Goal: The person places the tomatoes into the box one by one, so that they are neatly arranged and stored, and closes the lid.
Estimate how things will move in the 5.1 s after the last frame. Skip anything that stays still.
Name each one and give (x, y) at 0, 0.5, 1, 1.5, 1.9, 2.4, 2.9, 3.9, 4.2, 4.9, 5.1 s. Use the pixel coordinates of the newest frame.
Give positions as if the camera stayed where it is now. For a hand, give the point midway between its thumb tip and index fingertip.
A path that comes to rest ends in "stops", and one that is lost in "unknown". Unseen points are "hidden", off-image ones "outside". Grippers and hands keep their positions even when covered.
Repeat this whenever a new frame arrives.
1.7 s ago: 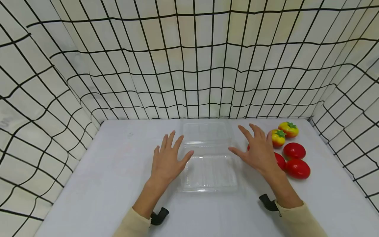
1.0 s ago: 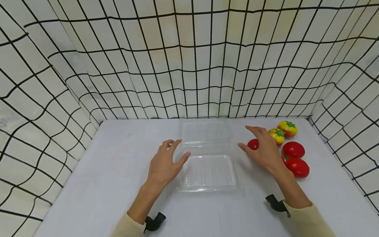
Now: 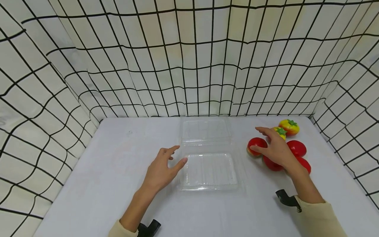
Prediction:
red and yellow tomato: (256, 147) (256, 147) (256, 147) (257, 147) (256, 141) (251, 137) (245, 136) (236, 136) (232, 137) (226, 140) (223, 140)
left hand: (176, 153) (176, 158) (176, 161) (177, 164) (178, 167) stops
right hand: (246, 138) (247, 140) (246, 144) (248, 145) (246, 139) (243, 134) (237, 132) (225, 134) (221, 136) (213, 139) (211, 139)

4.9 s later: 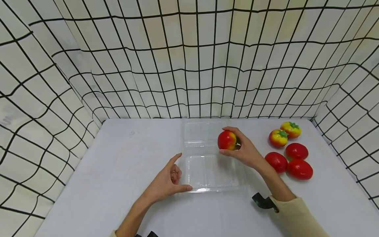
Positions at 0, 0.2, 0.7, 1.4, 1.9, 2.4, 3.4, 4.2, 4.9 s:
red and yellow tomato: (227, 141) (225, 141) (221, 142) (214, 147) (208, 149) (206, 150) (200, 153) (195, 157) (193, 159)
left hand: (180, 169) (180, 170) (180, 169) (180, 169) (180, 169) (177, 164) stops
right hand: (215, 140) (212, 140) (209, 140) (204, 143) (200, 147) (197, 148) (193, 150) (187, 154) (186, 157)

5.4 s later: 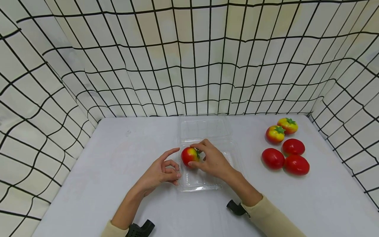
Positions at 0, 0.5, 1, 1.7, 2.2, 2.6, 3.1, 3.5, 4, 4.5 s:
right hand: (183, 155) (183, 155) (183, 155) (184, 155) (193, 150) (198, 147) (204, 146) (209, 145) (215, 143) (222, 142)

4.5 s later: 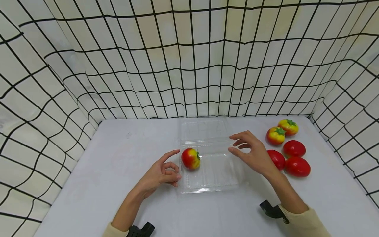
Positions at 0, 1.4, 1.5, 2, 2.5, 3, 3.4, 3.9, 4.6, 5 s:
red and yellow tomato: (274, 160) (274, 160) (274, 160) (274, 160) (274, 160) (274, 160) (274, 160) (273, 160) (272, 157) (269, 153)
right hand: (222, 144) (241, 143) (243, 143) (250, 144) (256, 146) (260, 150) (263, 153) (263, 158) (262, 158) (260, 153)

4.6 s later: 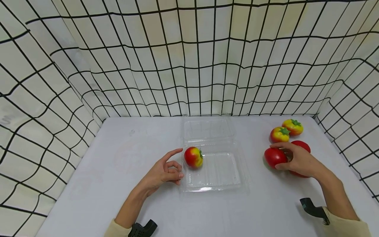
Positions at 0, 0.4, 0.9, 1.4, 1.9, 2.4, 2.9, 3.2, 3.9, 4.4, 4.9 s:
red and yellow tomato: (276, 157) (273, 153) (267, 149) (264, 148) (261, 147) (256, 147) (252, 148) (250, 148) (237, 151) (233, 155) (225, 157)
right hand: (266, 157) (263, 153) (258, 147) (256, 147) (251, 145) (248, 144) (241, 144) (241, 145) (228, 151) (224, 155) (218, 156)

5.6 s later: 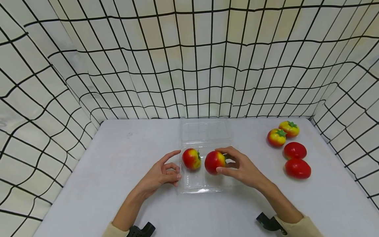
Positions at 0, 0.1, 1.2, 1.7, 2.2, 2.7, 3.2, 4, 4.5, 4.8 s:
red and yellow tomato: (215, 163) (214, 163) (204, 170) (201, 174) (198, 176) (195, 177) (192, 178) stops
right hand: (208, 160) (207, 160) (196, 166) (193, 170) (190, 171) (187, 173) (185, 174) (183, 175) (187, 173) (186, 175)

